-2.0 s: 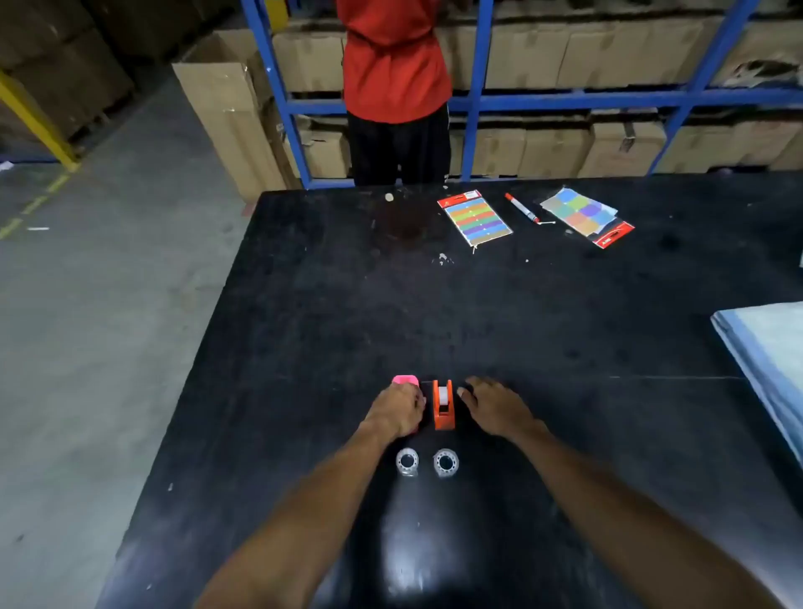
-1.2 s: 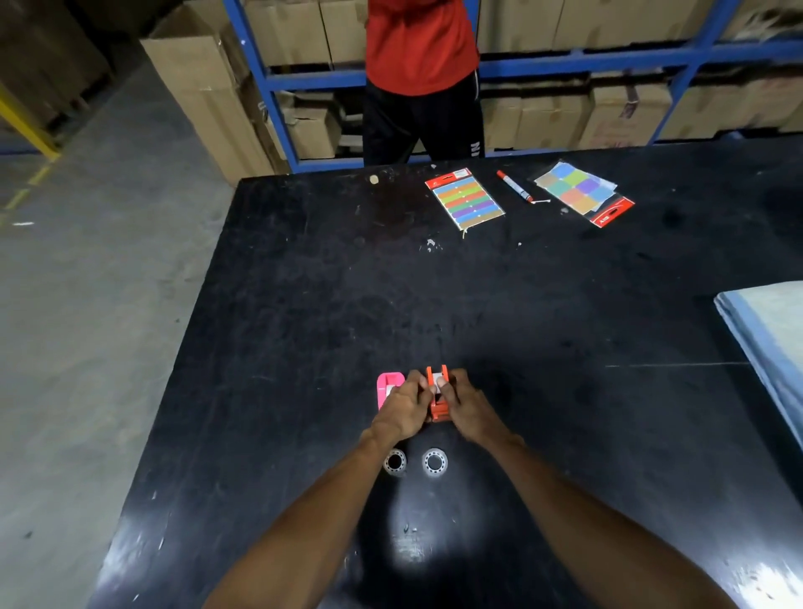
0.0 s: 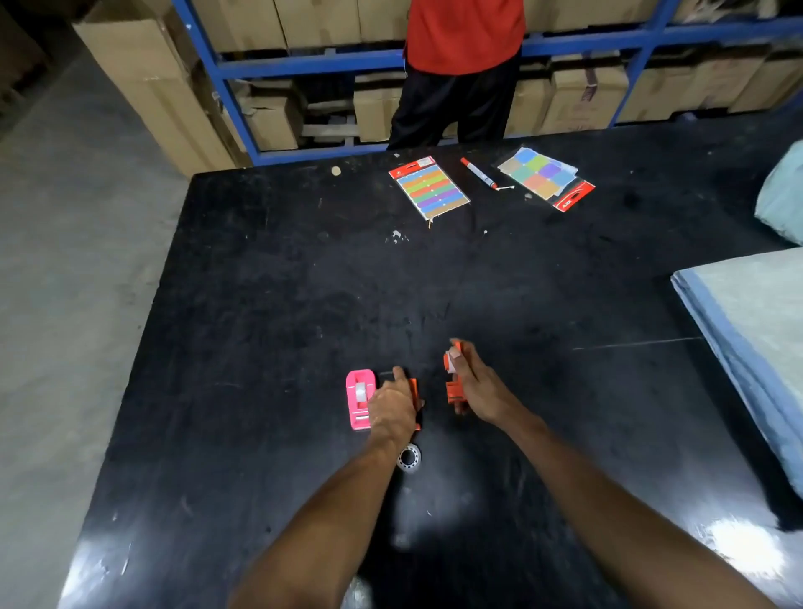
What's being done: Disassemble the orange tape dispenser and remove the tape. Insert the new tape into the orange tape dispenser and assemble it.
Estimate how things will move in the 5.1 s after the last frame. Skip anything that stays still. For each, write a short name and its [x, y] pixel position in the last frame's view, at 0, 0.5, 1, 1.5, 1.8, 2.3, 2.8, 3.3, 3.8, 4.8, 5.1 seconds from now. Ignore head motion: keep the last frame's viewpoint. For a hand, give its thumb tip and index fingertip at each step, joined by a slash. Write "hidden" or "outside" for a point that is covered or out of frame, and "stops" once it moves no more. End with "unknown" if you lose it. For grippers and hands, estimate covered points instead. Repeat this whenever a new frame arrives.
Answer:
orange tape dispenser body half: [455, 380] [452, 383] [455, 394] [480, 393] [485, 394] [474, 403] [455, 426] [442, 438] [442, 423] [458, 403] [459, 392]
orange tape dispenser side cover: [415, 399] [413, 393] [408, 435] [408, 435] [408, 435] [408, 435] [408, 435] [408, 435] [408, 435] [420, 384] [433, 385]
white used tape core: [449, 362] [446, 364] [448, 368] [447, 391] [459, 461] [454, 456] stops
clear tape roll: [409, 457] [409, 457] [409, 457] [409, 457] [409, 457] [413, 455] [417, 454] [423, 427] [426, 409] [453, 385] [454, 375]
left hand: [422, 396]/[391, 363] [421, 393]/[391, 367] [453, 378]/[453, 367] [453, 405]/[449, 395] [448, 468]/[446, 450] [446, 465]/[430, 423] [424, 468]/[411, 431] [431, 442]/[423, 423] [437, 424]/[425, 404] [405, 400]/[406, 378] [440, 385]/[427, 364]
right hand: [452, 347]/[447, 342] [450, 349]/[444, 345] [459, 355]/[443, 351] [484, 360]/[474, 358] [487, 364]/[478, 364] [477, 374]/[468, 376] [453, 401]/[446, 399] [441, 411]/[432, 405] [442, 392]/[432, 398] [461, 374]/[446, 365] [462, 364]/[448, 361]

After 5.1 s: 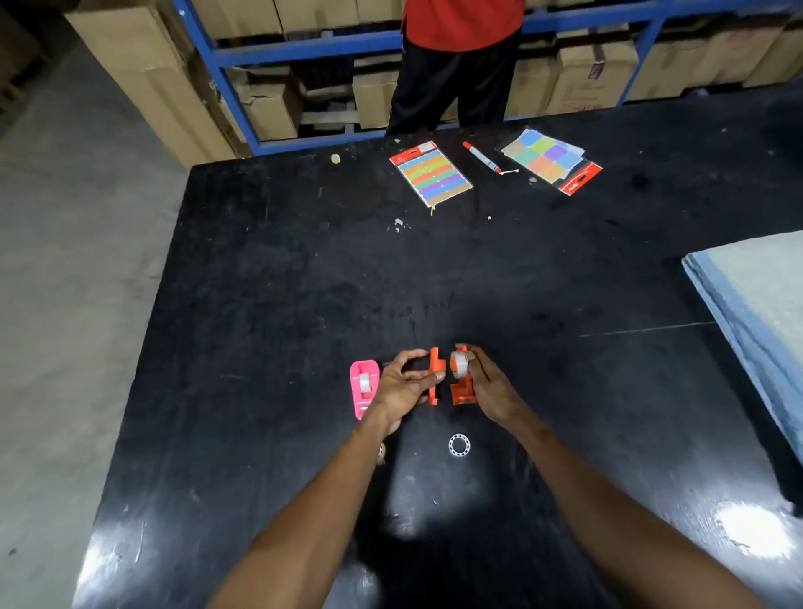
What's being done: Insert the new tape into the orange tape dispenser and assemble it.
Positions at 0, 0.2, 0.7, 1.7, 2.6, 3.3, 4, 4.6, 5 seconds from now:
orange tape dispenser body half: [463, 382] [454, 379] [437, 379] [422, 378] [415, 390] [403, 383] [405, 369] [419, 371] [423, 374]
orange tape dispenser side cover: [435, 375] [431, 377] [413, 385] [402, 383] [397, 392] [384, 386] [386, 373] [400, 373] [408, 374]
clear tape roll: [458, 364] [450, 363] [429, 364] [413, 361] [410, 374] [395, 366] [396, 358] [409, 359] [415, 364]
left hand: [444, 374]/[430, 354] [441, 375]/[430, 349] [420, 378]/[415, 352] [411, 380]/[406, 351] [405, 390]/[400, 356] [394, 379]/[391, 353] [392, 368]/[389, 343] [407, 375]/[401, 342] [409, 374]/[416, 370]
right hand: [466, 353]/[452, 350] [456, 351]/[443, 348] [438, 352]/[425, 345] [424, 346]/[405, 335] [409, 362]/[407, 359] [404, 377]/[406, 381] [406, 404]/[403, 398] [426, 381]/[420, 363] [426, 388]/[423, 355]

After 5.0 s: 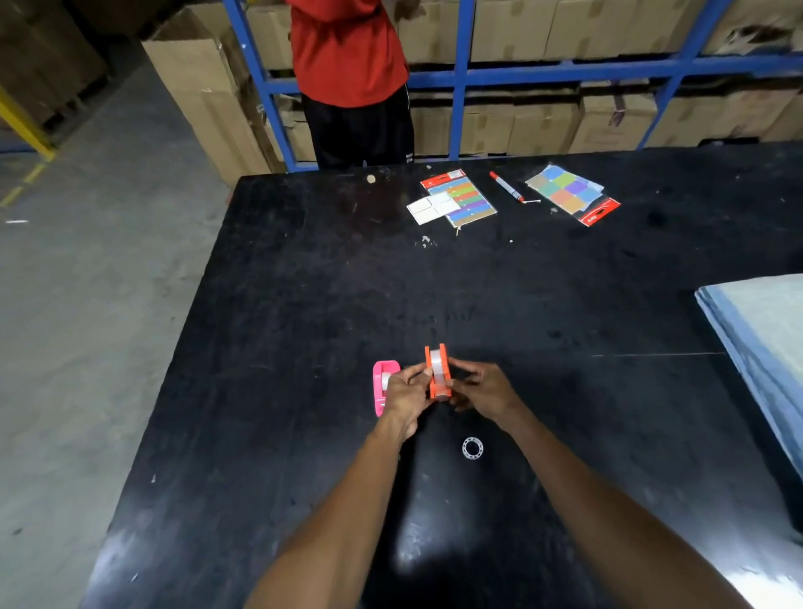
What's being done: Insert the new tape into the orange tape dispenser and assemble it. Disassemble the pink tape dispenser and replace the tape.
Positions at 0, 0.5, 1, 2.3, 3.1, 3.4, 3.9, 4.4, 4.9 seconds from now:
orange tape dispenser body half: [443, 374] [443, 392] [445, 390] [448, 376] stops
orange tape dispenser side cover: [430, 372] [431, 389] [433, 387] hidden [432, 374] stops
clear tape roll: [437, 364] [438, 380] [440, 379] stops
clear tape roll: [389, 445] [389, 445] [389, 445] [389, 445] [389, 445] [389, 445] [389, 445] [389, 445] [374, 428]
white used tape core: [385, 380] [385, 380] [385, 380] [387, 379] [386, 388] [396, 400] [420, 430] [422, 444] [425, 456]
small clear plastic spindle: hidden hidden hidden hidden hidden [385, 403] [375, 414] [354, 429] [344, 428]
left hand: [430, 373]/[437, 371] [426, 392]/[428, 386] [429, 387]/[430, 384] [389, 419]/[375, 365] [373, 402]/[379, 392] [384, 409]/[384, 400] [372, 423]/[371, 409] [353, 441]/[351, 426] [343, 440]/[342, 426]
right hand: [446, 386]/[445, 356] [459, 406]/[433, 393] [452, 382]/[437, 387] [384, 387]/[384, 380] [386, 397]/[385, 396] [396, 415]/[397, 414] [417, 440]/[420, 426] [399, 465]/[414, 422] [369, 447]/[371, 427]

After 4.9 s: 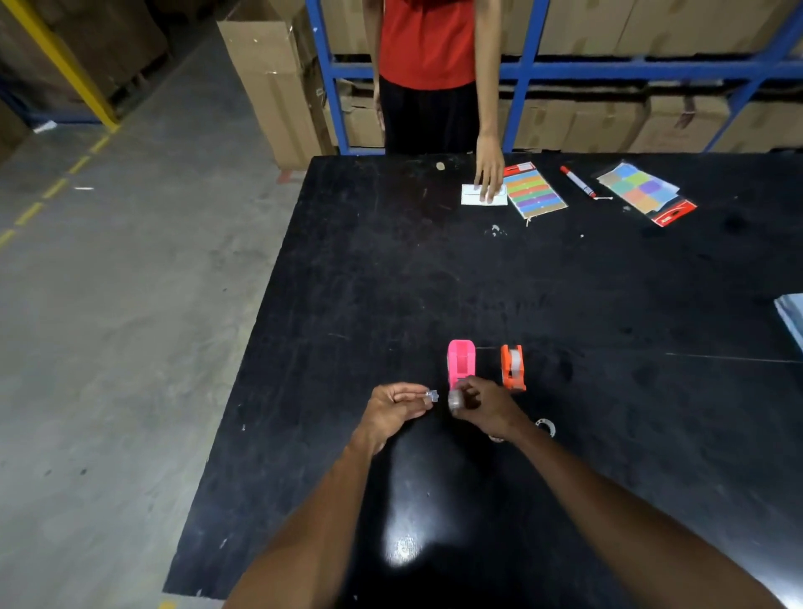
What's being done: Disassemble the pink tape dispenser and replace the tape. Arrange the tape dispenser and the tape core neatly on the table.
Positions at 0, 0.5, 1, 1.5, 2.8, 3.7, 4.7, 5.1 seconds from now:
clear tape roll: [455, 399] [449, 390] [445, 389] [461, 371] [465, 356] stops
left hand: [432, 406]/[428, 394] [444, 399]/[443, 389] [437, 389]/[441, 384] [450, 372]/[451, 373] [468, 385]/[455, 336] [469, 386]/[456, 334] [458, 398]/[452, 331] [465, 411]/[478, 385]
right hand: [453, 416]/[453, 399] [451, 408]/[447, 384] [443, 399]/[441, 379] [461, 386]/[461, 369] [467, 354]/[465, 347] [468, 377]/[469, 383] [475, 397]/[465, 387] [533, 411]/[540, 409]

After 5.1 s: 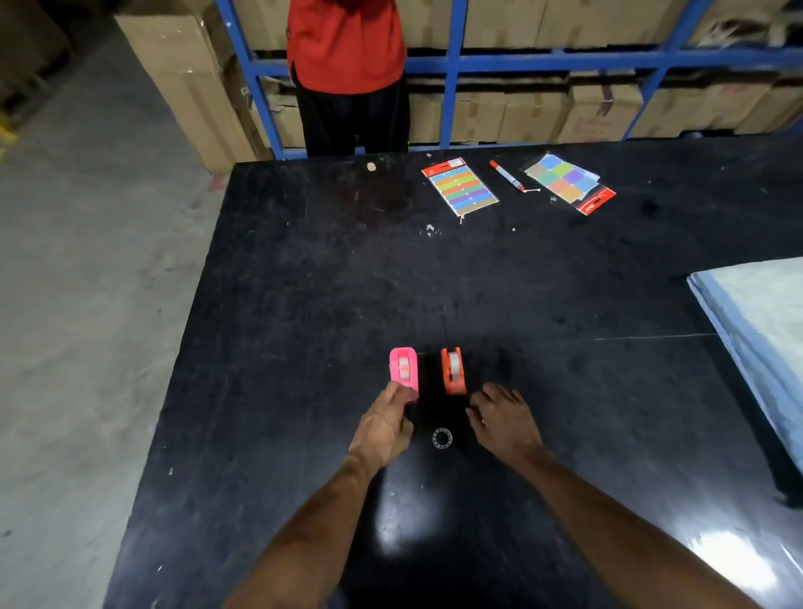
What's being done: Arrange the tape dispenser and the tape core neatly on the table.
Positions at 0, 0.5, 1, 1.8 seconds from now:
white used tape core: [487, 435] [487, 440] [428, 417] [369, 382]
white used tape core: [442, 438] [444, 451] [369, 419] [336, 386]
left hand: [405, 426]/[417, 397] [438, 459]/[444, 434] [372, 426]/[368, 411] [332, 395]/[334, 367]
right hand: [473, 416]/[480, 412] [491, 449]/[484, 426] [427, 427]/[425, 409] [370, 385]/[365, 367]

